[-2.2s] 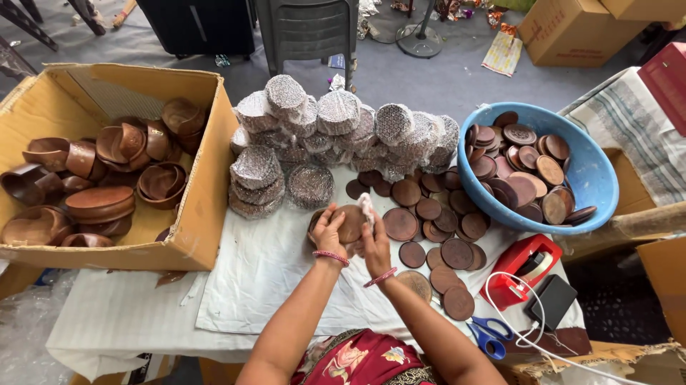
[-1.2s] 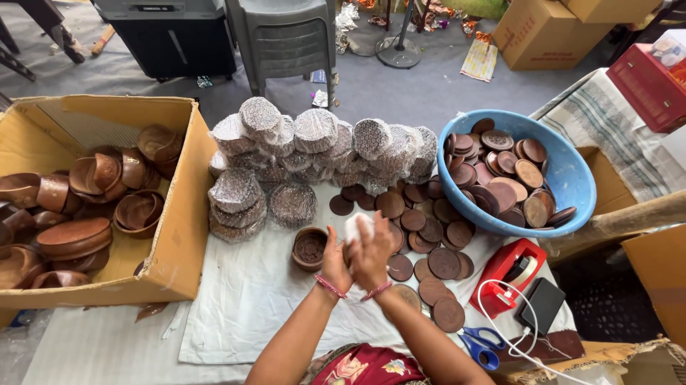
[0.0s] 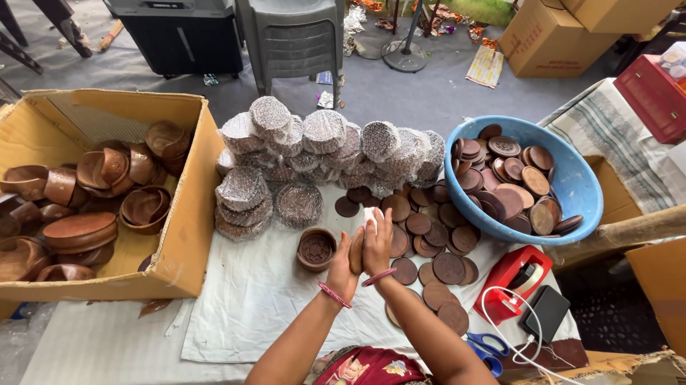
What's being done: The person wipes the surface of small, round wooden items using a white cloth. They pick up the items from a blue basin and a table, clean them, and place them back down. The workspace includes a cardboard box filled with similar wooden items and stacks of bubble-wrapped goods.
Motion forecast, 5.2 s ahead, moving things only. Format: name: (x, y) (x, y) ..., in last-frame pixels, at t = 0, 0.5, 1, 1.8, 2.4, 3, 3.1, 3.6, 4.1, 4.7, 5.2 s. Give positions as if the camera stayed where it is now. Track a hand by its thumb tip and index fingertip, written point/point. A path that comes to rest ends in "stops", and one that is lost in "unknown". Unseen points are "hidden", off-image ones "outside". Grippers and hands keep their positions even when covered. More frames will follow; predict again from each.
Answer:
white cloth: (370, 216) (349, 233) (363, 225) (355, 243) (349, 248) (372, 229) (379, 223) (352, 247) (343, 247) (342, 242) (364, 234)
light brown wooden disc: (357, 250) hidden hidden (341, 240) (350, 250) (360, 261) (349, 259) (346, 252) (343, 258) (340, 263) (345, 252)
left hand: (342, 233)/(365, 226) (333, 233)/(360, 230) (353, 242)/(364, 232) (345, 244)/(332, 222) (338, 237)/(360, 232) (352, 245)/(371, 239) (331, 237)/(360, 231) (334, 231)/(356, 223) (331, 231)/(357, 229) (332, 244)/(347, 237) (326, 240)/(347, 234)
right hand: (371, 223)/(376, 210) (348, 246)/(355, 224) (369, 228)/(365, 217) (354, 241)/(348, 236) (360, 247)/(362, 232) (380, 223)/(373, 212) (385, 221)/(384, 205) (360, 224)/(375, 201) (337, 249)/(341, 222) (347, 237)/(348, 221) (369, 225)/(367, 213)

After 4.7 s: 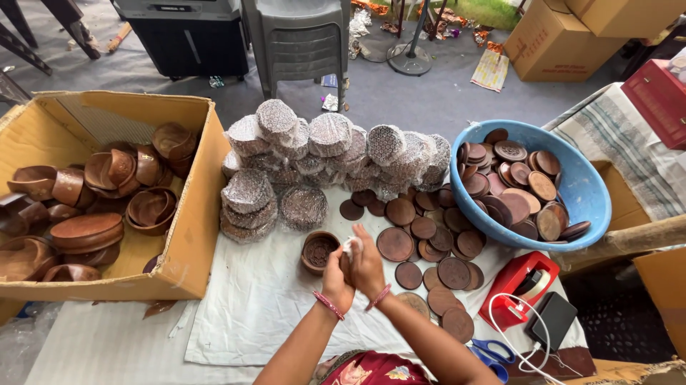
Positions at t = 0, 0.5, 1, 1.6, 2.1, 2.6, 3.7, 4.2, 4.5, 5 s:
white cloth: (349, 246) (371, 238) (362, 236) (372, 219) (359, 237) (369, 252) (375, 252) (380, 265) (374, 255) (445, 227)
light brown wooden disc: (346, 267) (351, 256) (356, 261) (357, 267) (356, 262) (345, 260) (381, 274) hidden hidden hidden
left hand: (339, 248)/(353, 241) (333, 244)/(354, 238) (335, 245)/(366, 239) (347, 246)/(370, 242) (346, 249)/(365, 245) (323, 245)/(345, 240) (400, 286)/(383, 252) (351, 262)/(324, 226) (353, 262)/(330, 224) (349, 263)/(330, 225)
right hand: (354, 241)/(355, 225) (376, 229)/(374, 218) (372, 238)/(372, 224) (375, 215)/(380, 207) (366, 241)/(363, 233) (388, 235)/(375, 237) (392, 241)/(381, 245) (411, 248)/(411, 249) (380, 280)/(375, 271) (433, 251)/(439, 239)

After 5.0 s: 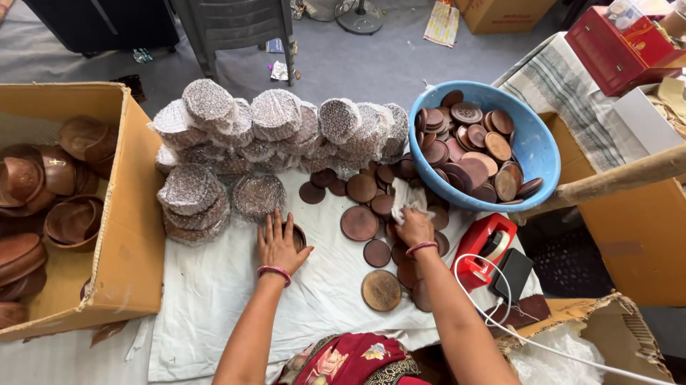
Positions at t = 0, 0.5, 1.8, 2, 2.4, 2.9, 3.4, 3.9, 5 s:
white cloth: (407, 200) (338, 250) (319, 255) (315, 251) (316, 251) (320, 259) (326, 259) (320, 244) (335, 244)
left hand: (313, 250)/(289, 213) (315, 233)/(341, 233) (310, 250)/(322, 243) stops
right hand: (398, 226)/(402, 212) (327, 267)/(342, 259) (334, 279)/(323, 268) (319, 276)/(308, 264) (321, 271)/(313, 266) (326, 287)/(319, 279) (341, 271)/(331, 268) (330, 255)/(325, 251) (340, 267)/(326, 259)

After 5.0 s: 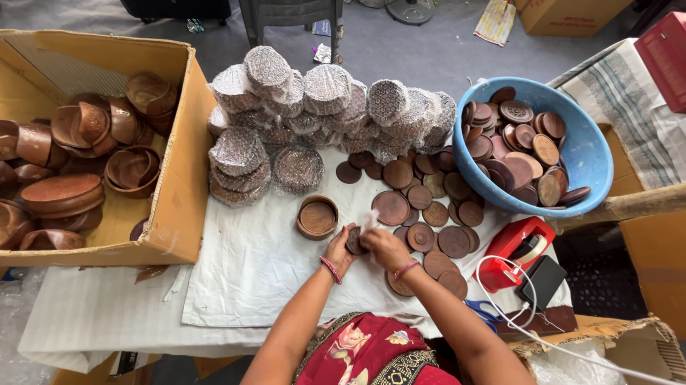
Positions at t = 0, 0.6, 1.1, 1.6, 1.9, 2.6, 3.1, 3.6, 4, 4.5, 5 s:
white cloth: (370, 222) (349, 220) (356, 232) (359, 234) (363, 244) (360, 243) (368, 243) (391, 249) (358, 243) (375, 236) (367, 233)
right hand: (371, 245)/(360, 235) (349, 242)/(345, 231) (355, 257)/(350, 244) (359, 266)/(353, 250) (373, 238)/(377, 228) (364, 264)/(350, 253) (374, 269)/(362, 261) (369, 257)/(372, 248) (363, 263)/(353, 250) (367, 251)/(363, 232) (356, 253)/(354, 236)

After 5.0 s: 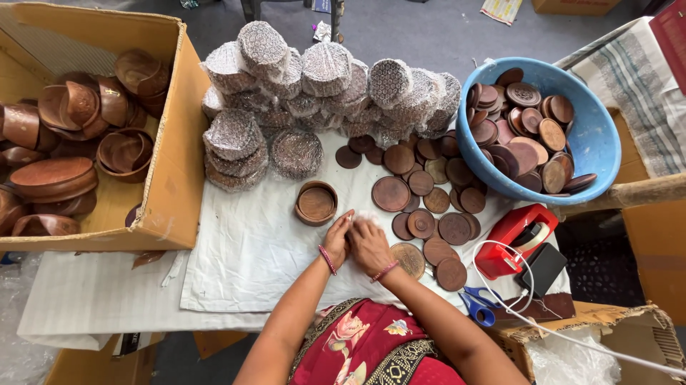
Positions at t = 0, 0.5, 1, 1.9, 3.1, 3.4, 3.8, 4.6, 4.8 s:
white cloth: (364, 220) (374, 224) (357, 217) (354, 241) (363, 218) (361, 215) (348, 218) (356, 206) (372, 214)
dark carved wooden disc: (353, 235) (354, 236) (352, 233) (358, 227) (354, 222) (354, 216) (351, 196) (359, 189) (350, 186)
left hand: (348, 219)/(354, 211) (349, 220)/(355, 212) (347, 218)/(355, 213) (350, 220)/(355, 213) (345, 208)/(364, 208) (345, 200)/(361, 193) (339, 185)/(354, 177) (347, 183)/(356, 168) (329, 176)/(345, 162)
right hand: (353, 241)/(351, 223) (365, 240)/(357, 224) (362, 230)/(360, 217) (359, 243)/(360, 238) (364, 231)/(363, 219) (364, 216)/(364, 205) (353, 230)/(348, 222) (360, 220)/(359, 208) (380, 196)/(373, 190)

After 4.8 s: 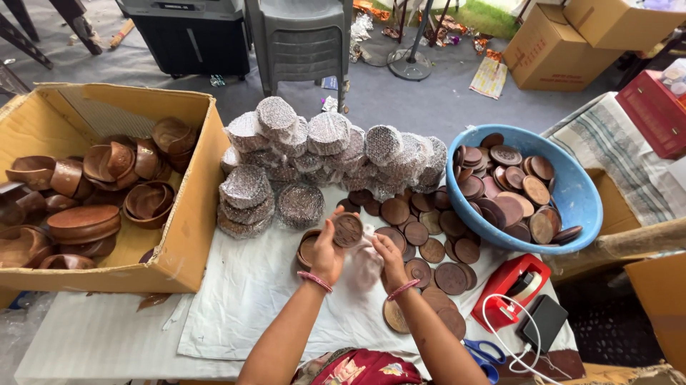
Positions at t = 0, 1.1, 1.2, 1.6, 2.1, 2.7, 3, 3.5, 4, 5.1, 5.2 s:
white cloth: (368, 257) (359, 231) (356, 232) (359, 222) (358, 225) (372, 222) (359, 228) (362, 229) (356, 231) (359, 246) (356, 247)
left hand: (327, 220)/(342, 209) (334, 224)/(346, 211) (333, 224)/(345, 211) (329, 223)/(351, 217) (322, 215)/(356, 215) (323, 217)/(354, 210) (322, 217)/(352, 211) (337, 223)/(347, 213) (338, 224)/(355, 219) (338, 227)/(349, 216) (336, 227)/(347, 216)
right hand: (375, 240)/(368, 235) (346, 251)/(350, 224) (340, 261)/(346, 232) (341, 253)/(345, 226) (339, 262)/(341, 236) (361, 244)/(363, 226) (348, 259)/(348, 241) (350, 256)/(351, 244) (347, 259)/(347, 243) (354, 258)/(354, 247) (355, 257)/(354, 247)

